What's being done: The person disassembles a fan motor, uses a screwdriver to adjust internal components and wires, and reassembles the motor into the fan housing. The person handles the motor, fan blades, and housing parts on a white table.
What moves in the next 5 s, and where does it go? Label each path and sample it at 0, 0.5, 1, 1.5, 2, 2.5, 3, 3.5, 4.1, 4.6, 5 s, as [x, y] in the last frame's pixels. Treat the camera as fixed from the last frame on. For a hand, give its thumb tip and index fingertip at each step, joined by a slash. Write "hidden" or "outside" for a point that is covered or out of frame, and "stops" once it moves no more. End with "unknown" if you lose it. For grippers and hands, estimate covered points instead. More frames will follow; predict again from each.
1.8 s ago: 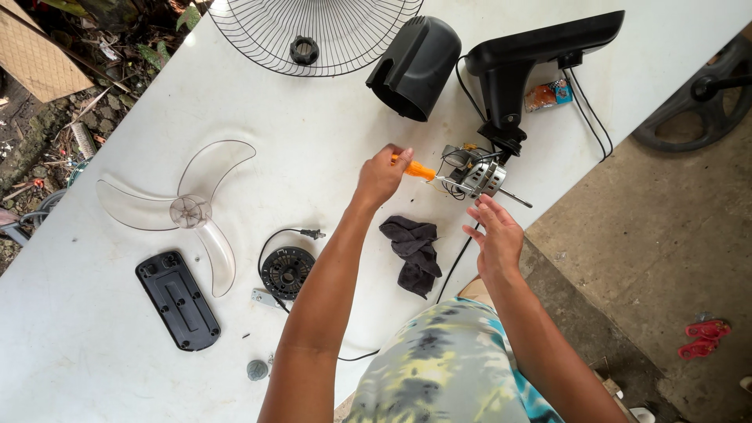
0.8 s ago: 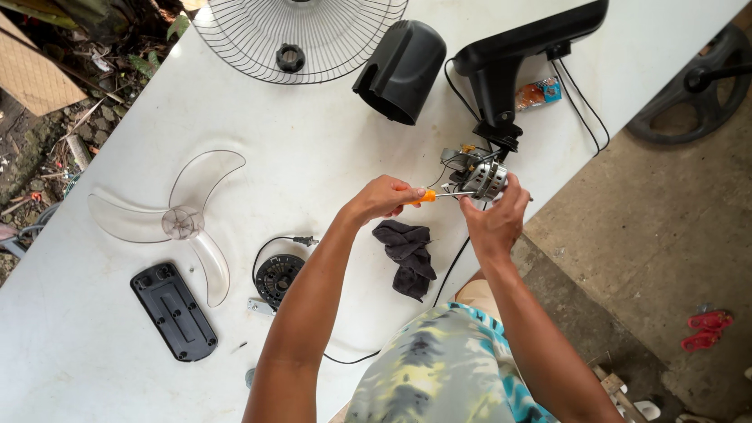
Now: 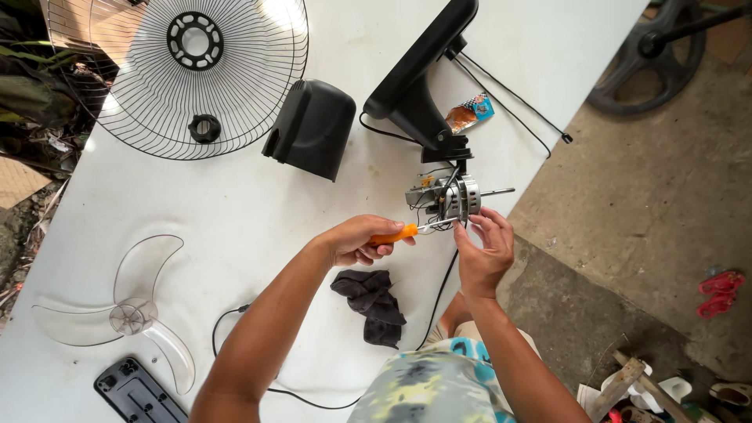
orange-handled screwdriver: [408, 231] [418, 235] [419, 239] [415, 229] [419, 223] [419, 221] [421, 223] [420, 221] [342, 338] [298, 374] [273, 364]
left hand: [402, 223]/[409, 246] [415, 249]/[411, 234] [421, 242]/[419, 238] [417, 228]/[413, 246] [421, 218]/[417, 240] [428, 223]/[424, 230] [428, 230]/[420, 226] [428, 229]/[419, 223] [348, 344]/[340, 339] [297, 370]/[294, 368] [277, 361]/[267, 360]
right hand: [457, 224]/[470, 216] [465, 223]/[477, 210] [466, 222]/[478, 211] [476, 210]/[489, 190] [480, 207]/[453, 179] [479, 203]/[453, 173] [479, 204]/[455, 174] [481, 206]/[458, 177] [474, 202]/[468, 184] [411, 272]/[399, 244] [418, 300]/[413, 276]

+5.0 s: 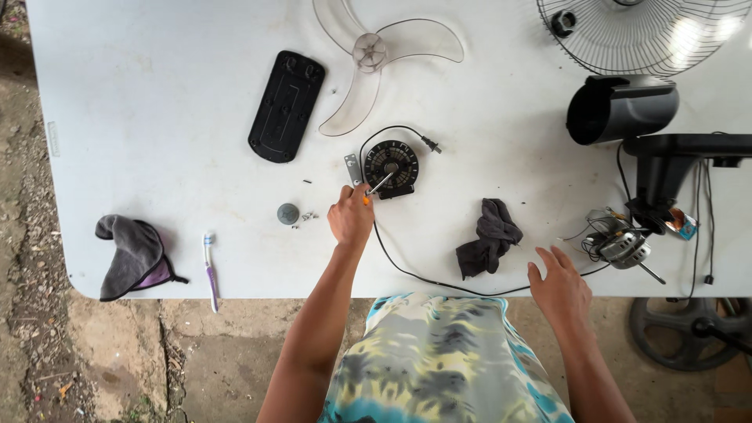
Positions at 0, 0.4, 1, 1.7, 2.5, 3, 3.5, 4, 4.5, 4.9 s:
orange-handled screwdriver: [368, 196] [362, 202] [350, 203] [574, 186] [618, 201] [615, 208] [629, 216] stops
silver fan motor with black stand: [620, 244] [620, 244] [620, 244] [623, 229] [627, 237] [627, 239] [632, 243] [630, 242] [622, 242] [624, 245]
left hand: [372, 198]/[368, 190] [372, 199]/[368, 201] [370, 201]/[368, 201] [593, 199]/[586, 195] [625, 209]/[616, 207] [623, 217]/[618, 218] [634, 225]/[627, 219] [630, 225]/[636, 203] [619, 219]/[640, 210] [619, 219]/[635, 215]
right hand: [533, 265]/[540, 249] [416, 235]/[412, 222] [396, 201]/[396, 200] [646, 252]/[642, 251] [651, 232]/[649, 233] [650, 232]/[645, 235] [647, 234]/[644, 235] stops

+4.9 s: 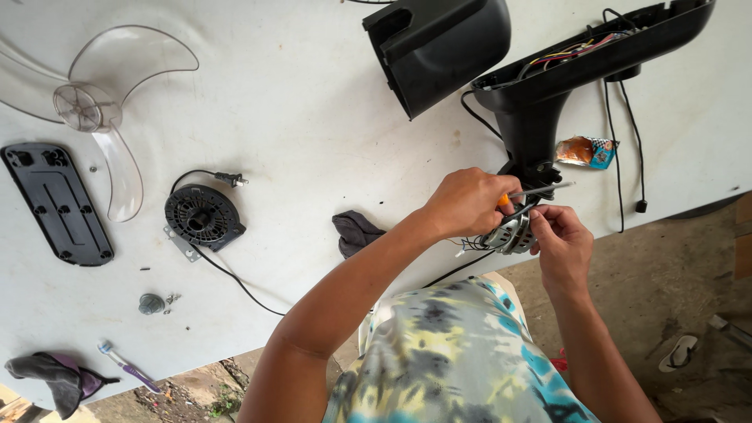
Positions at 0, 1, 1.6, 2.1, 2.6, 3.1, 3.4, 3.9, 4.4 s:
orange-handled screwdriver: [508, 199] [501, 192] [481, 222] [486, 251] [480, 253] [454, 239] [443, 220] [429, 189] [431, 186]
left hand: [492, 212]/[511, 199] [503, 206]/[506, 195] [497, 233]/[501, 217] [493, 263]/[503, 242] [491, 272]/[496, 242] [452, 247]/[451, 227] [429, 211]/[424, 197] [414, 173]/[406, 171] [419, 168]/[410, 168]
right hand: [534, 213]/[534, 212] [537, 213]/[532, 204] [548, 217]/[545, 217] [559, 229]/[555, 229] [558, 234]/[554, 232] [541, 236]/[535, 239] [529, 236]/[523, 232] [494, 215]/[496, 204] [495, 209]/[497, 202]

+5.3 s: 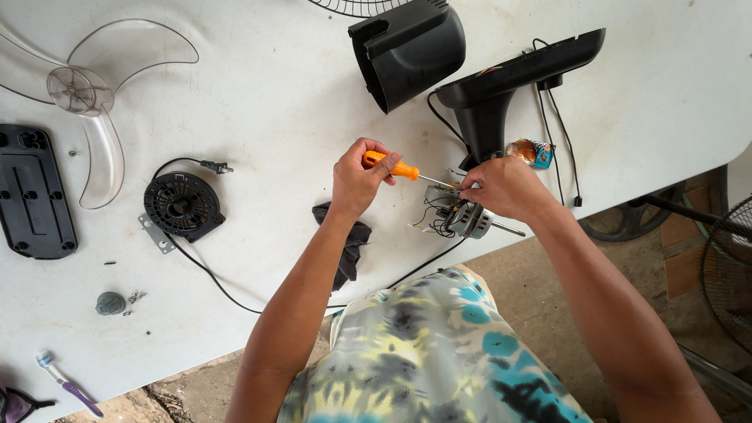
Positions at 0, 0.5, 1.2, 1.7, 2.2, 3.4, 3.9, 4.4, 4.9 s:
orange-handled screwdriver: [407, 170] [411, 169] [419, 170] [423, 184] [426, 182] [429, 186] [420, 185] [419, 185] [429, 191]
left hand: [397, 153]/[388, 156] [404, 149]/[395, 152] [414, 150]/[406, 155] [412, 171]/[410, 165] [405, 162]/[410, 166] [421, 175]/[418, 175] [418, 164]/[402, 181] [407, 172]/[403, 173] [427, 186]/[420, 171]
right hand: [463, 195]/[466, 191] [467, 192]/[464, 192] [484, 194]/[473, 193] [520, 198]/[512, 193] [511, 213]/[503, 206] [478, 219]/[492, 204] [475, 218]/[493, 207] [479, 218]/[497, 211] [482, 218]/[496, 214]

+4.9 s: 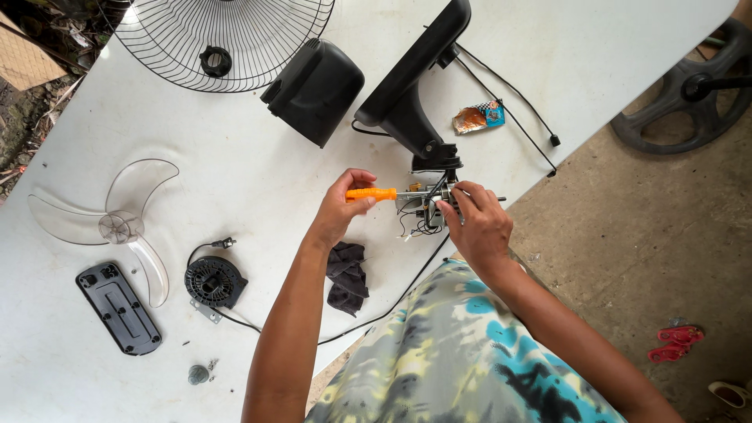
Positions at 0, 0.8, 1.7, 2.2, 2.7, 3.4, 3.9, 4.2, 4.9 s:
orange-handled screwdriver: [385, 194] [386, 198] [394, 190] [398, 192] [391, 193] [397, 197] [400, 190] [397, 196] [299, 210]
silver fan motor with black stand: [442, 206] [446, 207] [452, 207] [455, 208] [454, 203] [455, 202] [456, 200] [460, 205] [459, 192]
left hand: [378, 190]/[374, 179] [371, 181]/[376, 179] [381, 186]/[386, 179] [393, 198]/[394, 197] [394, 186]/[396, 215] [408, 192]/[396, 213] [410, 203]/[388, 200] [404, 198]/[395, 201] [341, 242]/[324, 238]
right hand: [440, 201]/[454, 193] [444, 200]/[456, 191] [450, 198]/[460, 191] [449, 198]/[458, 191] [452, 193]/[458, 184] [456, 191]/[460, 182] [457, 190]/[462, 182] [459, 193]/[466, 187] [480, 131]/[465, 110]

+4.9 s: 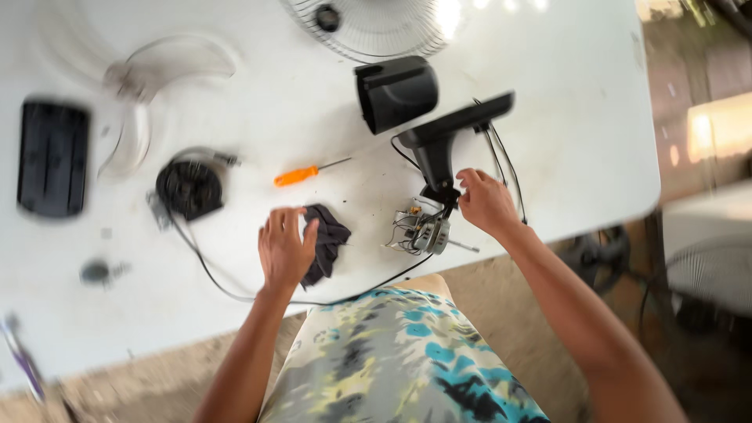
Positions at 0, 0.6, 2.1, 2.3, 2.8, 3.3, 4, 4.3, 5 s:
silver fan motor with black stand: [427, 231] [410, 221] [441, 250] [472, 261] [634, 270] outside [735, 242] [577, 216] [564, 203]
left hand: [316, 224]/[303, 214] [331, 323]/[324, 323] [488, 311]/[412, 241] [536, 354]/[432, 256] outside/[577, 286] outside/[678, 421] [487, 331]/[459, 251] [431, 314]/[412, 257] [414, 310]/[389, 274]
right hand: [463, 192]/[460, 172] [417, 165]/[418, 150] [526, 168]/[460, 180] [510, 240]/[500, 184] [493, 243]/[534, 172] [562, 277]/[659, 220] [562, 320]/[549, 251] [527, 323]/[516, 220] [539, 210]/[537, 165]

